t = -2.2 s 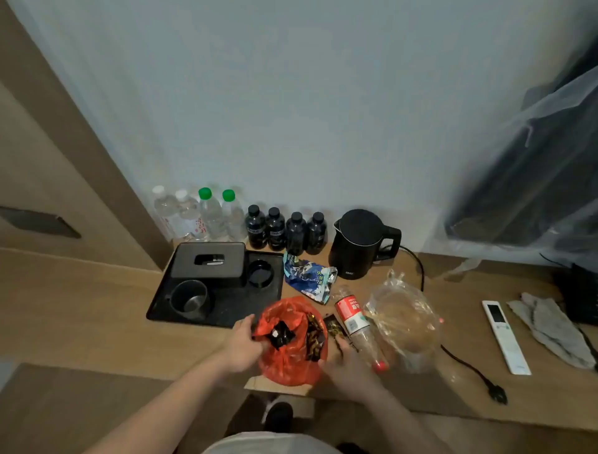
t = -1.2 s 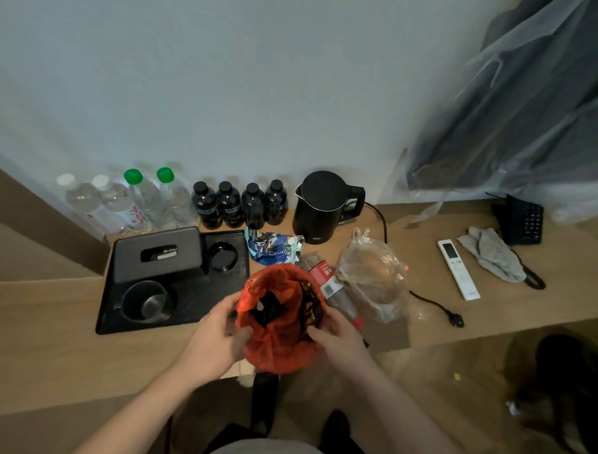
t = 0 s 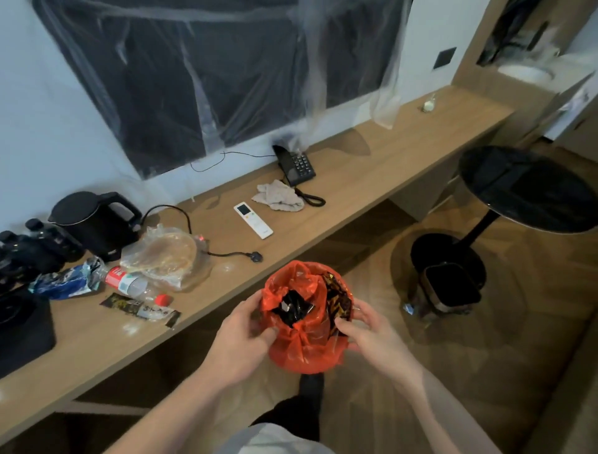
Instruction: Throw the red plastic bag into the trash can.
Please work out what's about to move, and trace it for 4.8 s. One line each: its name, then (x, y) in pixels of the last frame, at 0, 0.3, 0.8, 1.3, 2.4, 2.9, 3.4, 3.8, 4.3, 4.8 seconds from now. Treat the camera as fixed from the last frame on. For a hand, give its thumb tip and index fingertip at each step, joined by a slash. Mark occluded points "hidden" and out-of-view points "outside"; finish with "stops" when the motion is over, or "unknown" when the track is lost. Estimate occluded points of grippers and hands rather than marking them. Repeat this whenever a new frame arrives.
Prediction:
red plastic bag: (306, 316) (358, 287) (439, 261) (481, 262) (504, 266) (493, 280) (464, 293) (451, 290) (447, 294) (447, 294)
left hand: (277, 326)/(278, 288) (340, 281)/(337, 253) (433, 238)/(431, 219) (501, 243)/(490, 230) (525, 248)/(513, 241) (509, 260)/(502, 250) (477, 277)/(467, 269) (462, 276)/(448, 272) (466, 288)/(445, 284) (529, 259)/(497, 249)
right hand: (334, 318)/(338, 298) (391, 279)/(393, 262) (483, 249)/(481, 237) (534, 245)/(525, 231) (551, 244)/(539, 239) (527, 258)/(514, 257) (485, 281)/(481, 279) (475, 278)/(470, 273) (480, 279)/(470, 270) (542, 244)/(514, 233)

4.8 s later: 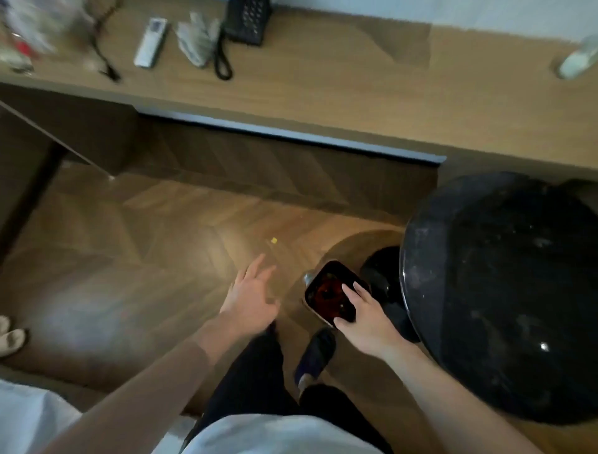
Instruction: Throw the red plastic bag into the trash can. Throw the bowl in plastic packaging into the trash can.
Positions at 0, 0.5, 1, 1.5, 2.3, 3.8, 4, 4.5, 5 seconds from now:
bowl in clear plastic packaging: (49, 21) (49, 21) (49, 21) (49, 21) (49, 21) (48, 9) (49, 11) outside outside
left hand: (276, 300)/(275, 262) (115, 254)/(98, 204) outside outside outside outside/(15, 4) outside/(15, 4) outside outside
right hand: (334, 315)/(343, 281) (214, 257)/(228, 209) (30, 179)/(53, 133) outside outside outside (51, 2)/(71, 5) outside outside

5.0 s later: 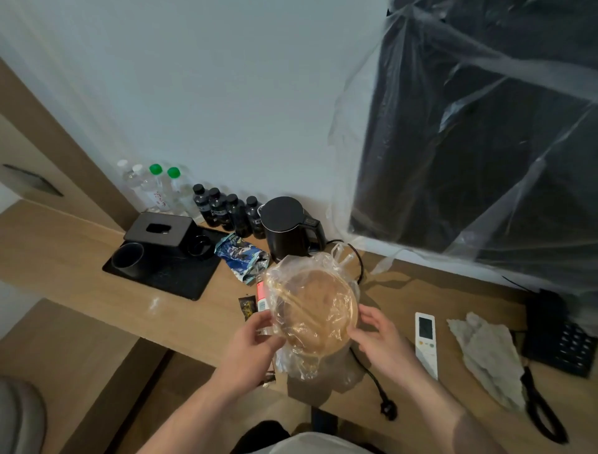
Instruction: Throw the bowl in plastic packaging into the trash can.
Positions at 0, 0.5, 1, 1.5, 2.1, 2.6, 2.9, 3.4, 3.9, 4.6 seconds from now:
bowl in clear plastic packaging: (314, 311) (273, 387) outside outside hidden hidden outside outside outside outside
left hand: (282, 334)/(278, 310) (210, 424)/(216, 388) outside outside unknown
right hand: (342, 323)/(351, 302) (285, 437)/(310, 398) outside outside unknown

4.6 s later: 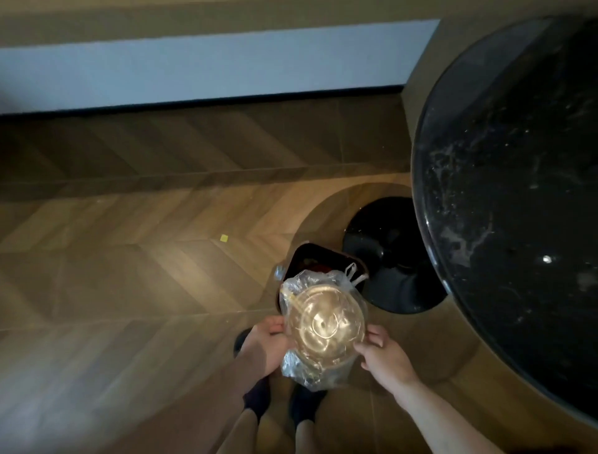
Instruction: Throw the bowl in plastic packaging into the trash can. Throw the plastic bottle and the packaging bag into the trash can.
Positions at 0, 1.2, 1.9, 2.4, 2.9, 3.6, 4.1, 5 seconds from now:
bowl in clear plastic packaging: (324, 325) (317, 294) stops
left hand: (291, 345)/(292, 328) (301, 316)/(296, 293) outside/(147, 359) unknown
right hand: (352, 343)/(357, 327) (355, 313)/(354, 298) (295, 388)/(277, 311) unknown

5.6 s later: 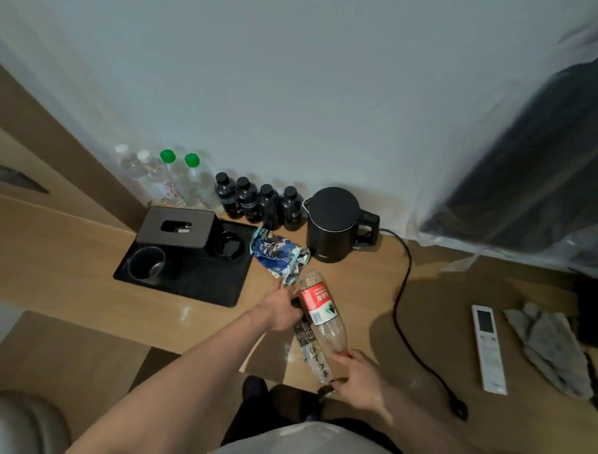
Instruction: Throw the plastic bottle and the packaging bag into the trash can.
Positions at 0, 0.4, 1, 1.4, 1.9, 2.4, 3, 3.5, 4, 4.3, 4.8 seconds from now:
plastic bottle with red cap and label: (323, 313) (337, 304) (342, 300) (330, 359) outside outside outside outside outside outside outside
blue and silver packaging bag: (279, 254) (279, 251) (238, 278) (230, 298) (198, 408) outside outside outside outside outside outside
left hand: (299, 312)/(301, 301) (293, 294)/(283, 270) (245, 327)/(244, 294) (226, 360)/(229, 322) outside outside outside outside outside outside outside
right hand: (330, 380)/(326, 352) (344, 370)/(335, 342) (340, 305)/(342, 283) (320, 378)/(329, 368) outside outside unknown

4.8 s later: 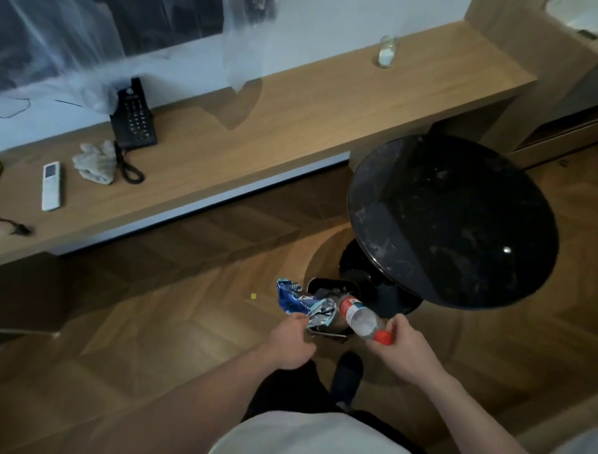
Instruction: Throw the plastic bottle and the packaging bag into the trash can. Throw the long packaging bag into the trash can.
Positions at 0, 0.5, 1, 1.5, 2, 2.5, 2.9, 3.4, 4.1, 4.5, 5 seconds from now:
plastic bottle with red cap and label: (363, 319) (371, 326) (359, 326) (324, 313) (324, 313) (324, 313) hidden hidden hidden hidden hidden
blue and silver packaging bag: (306, 302) (321, 308) (329, 302) (329, 302) (329, 302) hidden hidden hidden hidden hidden hidden
left hand: (314, 345)/(313, 322) (327, 331)/(324, 323) (312, 339)/(310, 332) (296, 335)/(296, 318) (261, 365)/(239, 331) (71, 405)/(40, 373) outside outside outside outside outside
right hand: (366, 341)/(388, 339) (373, 326)/(387, 326) (359, 329)/(368, 325) (344, 324)/(345, 304) (312, 326)/(309, 291) (166, 338)/(185, 290) (32, 371)/(65, 319) outside outside outside outside

